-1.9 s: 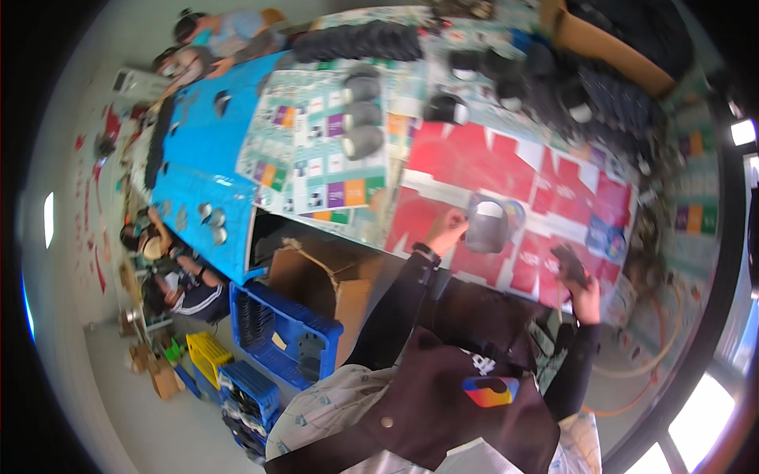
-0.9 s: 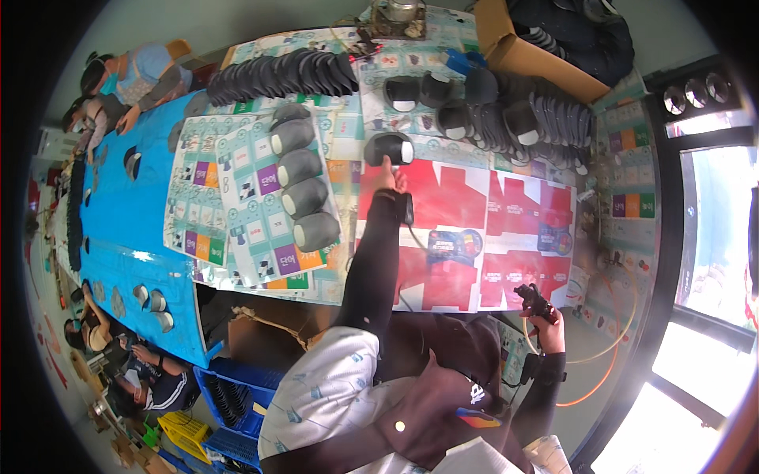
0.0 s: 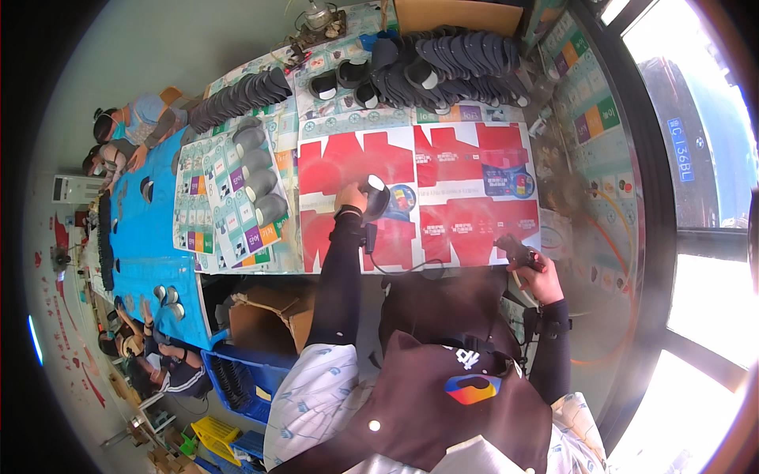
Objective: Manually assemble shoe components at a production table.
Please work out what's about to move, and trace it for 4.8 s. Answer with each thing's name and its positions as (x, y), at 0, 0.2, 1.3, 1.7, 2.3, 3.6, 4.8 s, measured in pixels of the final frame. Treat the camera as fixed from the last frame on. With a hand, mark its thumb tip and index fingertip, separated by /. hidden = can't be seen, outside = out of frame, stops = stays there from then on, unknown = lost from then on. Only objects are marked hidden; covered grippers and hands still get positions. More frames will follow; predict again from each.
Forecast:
black spray gun with hoses: (518, 252) (525, 255) (491, 208) (494, 204) (494, 220) (486, 237) (486, 209)
black shoe piece with white patch: (372, 198) (403, 217) (466, 211) (469, 210) (470, 212) (468, 212) (462, 212)
left hand: (367, 190)/(358, 185) (390, 217)/(380, 212) (454, 208)/(449, 205) (458, 207)/(455, 205) (456, 208)/(454, 203) (457, 209)/(453, 205) (442, 209)/(437, 203)
right hand: (521, 266)/(515, 253) (526, 267)/(521, 257) (493, 217)/(493, 210) (496, 212)/(497, 207) (498, 223)/(500, 220) (490, 243)/(490, 238) (489, 215)/(489, 209)

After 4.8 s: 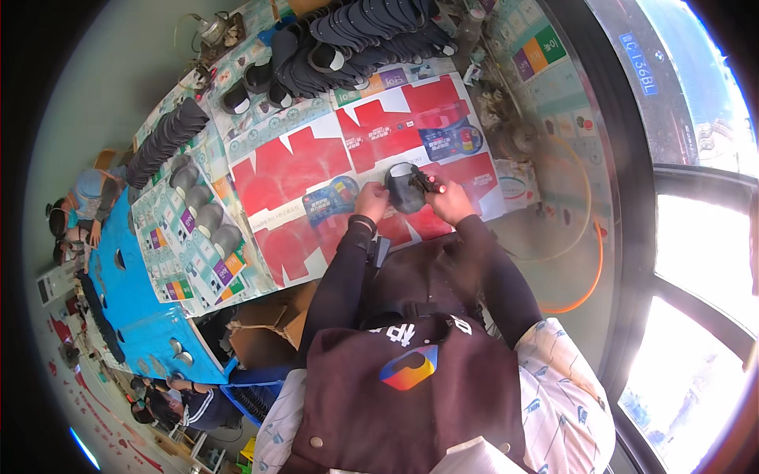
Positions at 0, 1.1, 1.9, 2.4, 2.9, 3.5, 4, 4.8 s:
black spray gun with hoses: (426, 181) (424, 181) (435, 186) (470, 181) (411, 190) (383, 200) (397, 206) (456, 211)
black shoe piece with white patch: (404, 187) (402, 189) (396, 186) (240, 231) (168, 242) (157, 218) (160, 209) (160, 209)
black shoe piece with white patch: (236, 97) (236, 97) (236, 97) (236, 97) (236, 97) (236, 97) (236, 97) (245, 132)
left hand: (386, 187)/(380, 182) (346, 190)/(343, 186) (379, 189)/(377, 192) (253, 236)/(254, 228) (177, 253)/(176, 255) (169, 215)/(165, 211) (213, 148)/(218, 147) (238, 132)/(239, 129)
right hand: (431, 188)/(430, 180) (427, 192)/(425, 185) (441, 199)/(439, 190) (473, 195)/(463, 186) (407, 206)/(398, 195) (375, 213)/(370, 196) (395, 221)/(390, 208) (456, 225)/(462, 210)

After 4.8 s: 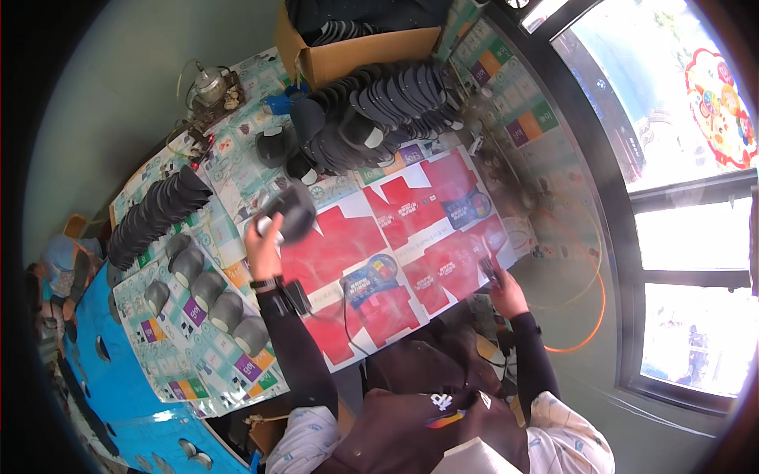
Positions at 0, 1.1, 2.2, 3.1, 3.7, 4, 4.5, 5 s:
black spray gun with hoses: (490, 271) (496, 255) (486, 245) (490, 258) (494, 269) (493, 274) (496, 272) (500, 267)
black shoe piece with white patch: (287, 214) (453, 269) (420, 294) (449, 267) (456, 268) (453, 269) (455, 268) (463, 270)
left hand: (277, 215)/(272, 210) (451, 272)/(434, 271) (408, 297)/(397, 298) (434, 268)/(424, 265) (440, 269)/(431, 264) (433, 269)/(425, 267) (434, 269)/(426, 266) (443, 267)/(434, 264)
right hand: (493, 283)/(496, 270) (451, 268)/(447, 255) (483, 250)/(482, 239) (486, 261)/(484, 257) (494, 271)/(493, 266) (491, 278)/(489, 271) (492, 274)/(488, 268) (498, 270)/(496, 266)

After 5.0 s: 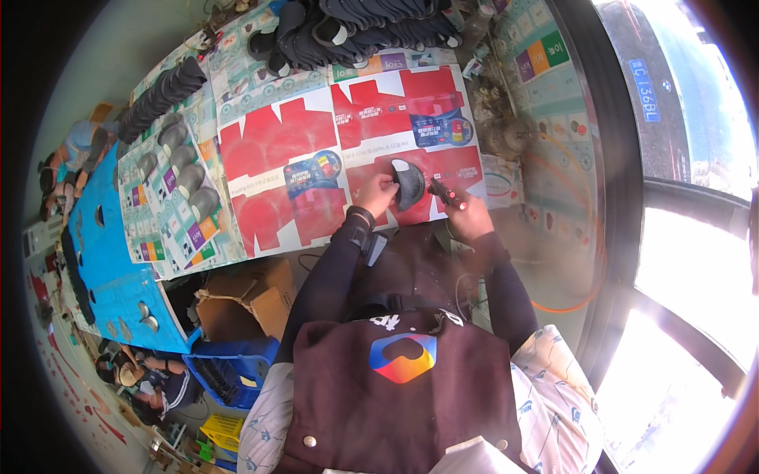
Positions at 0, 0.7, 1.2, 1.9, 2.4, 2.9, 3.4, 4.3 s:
black spray gun with hoses: (446, 194) (425, 193) (421, 176) (417, 190) (416, 196) (468, 179) (424, 174) (384, 169)
black shoe piece with white patch: (407, 185) (399, 184) (396, 183) (396, 183) (391, 182) (376, 184) (172, 222) (151, 182)
left hand: (397, 180)/(392, 176) (378, 181)/(373, 176) (357, 178)/(355, 175) (344, 175)/(345, 173) (361, 177)/(361, 178) (359, 181)/(354, 183) (178, 236)/(178, 235) (175, 187)/(176, 184)
right hand: (449, 201)/(451, 196) (425, 201)/(425, 197) (421, 182)/(422, 177) (419, 198)/(419, 199) (421, 202)/(420, 194) (468, 191)/(463, 182) (434, 187)/(427, 181) (387, 184)/(384, 174)

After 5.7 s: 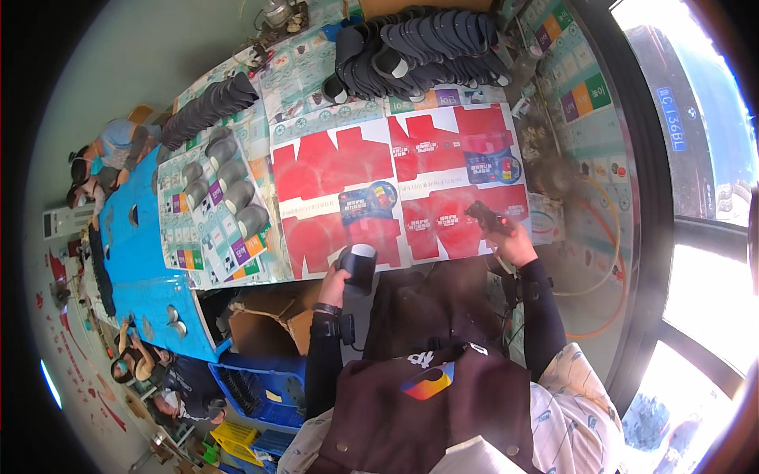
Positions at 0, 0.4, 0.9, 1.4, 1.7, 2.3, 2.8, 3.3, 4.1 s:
black spray gun with hoses: (490, 219) (466, 227) (438, 223) (420, 205) (423, 209) (434, 201) (441, 213) (436, 210) (438, 224)
black shoe piece with white patch: (357, 268) (382, 237) (402, 207) stops
left hand: (348, 268)/(351, 252) (368, 232)/(365, 228) (390, 200)/(386, 198) (396, 204)/(395, 199) (396, 204)/(395, 200) (398, 204)/(396, 200) (398, 203)/(396, 200) (395, 204)/(392, 201) (407, 204)/(396, 200)
right hand: (487, 232)/(486, 222) (471, 240)/(470, 227) (440, 234)/(443, 223) (422, 209)/(425, 206) (426, 213)/(429, 208) (437, 207)/(441, 205) (444, 218)/(448, 213) (435, 219)/(437, 211) (443, 229)/(446, 225)

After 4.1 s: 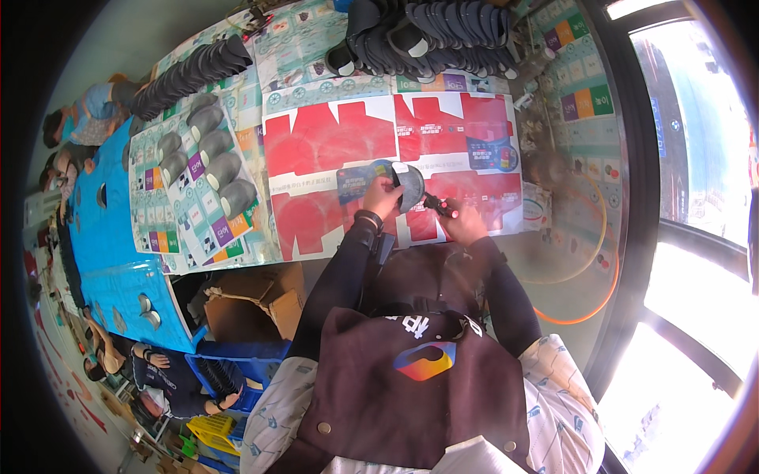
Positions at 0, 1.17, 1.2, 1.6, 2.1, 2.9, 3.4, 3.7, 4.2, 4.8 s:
black spray gun with hoses: (440, 206) (432, 176) (431, 176) (431, 183) (431, 195) (485, 195) (448, 195) (445, 198) (472, 234) (510, 231)
black shoe piece with white patch: (408, 187) (408, 185) (408, 185) (408, 185) (403, 185) (230, 208) (191, 191) (180, 188) stops
black shoe piece with white patch: (340, 59) (340, 59) (340, 59) (340, 59) (340, 59) (340, 59) (340, 59) (340, 59) (342, 59) (378, 171)
left hand: (403, 185)/(390, 179) (291, 236)/(292, 231) (298, 234)/(299, 229) (341, 194)/(340, 195) (366, 186)/(361, 188) (237, 219)/(239, 208) (212, 200)/(208, 199) (199, 201)/(201, 208) (342, 66)/(324, 70) (370, 159)/(374, 154)
right hand: (445, 211)/(447, 208) (431, 186)/(433, 192) (431, 183)/(432, 190) (433, 193)/(435, 196) (439, 201)/(433, 195) (486, 204)/(480, 195) (449, 204)/(444, 195) (443, 209)/(439, 199) (468, 248)/(466, 233) (505, 240)/(507, 230)

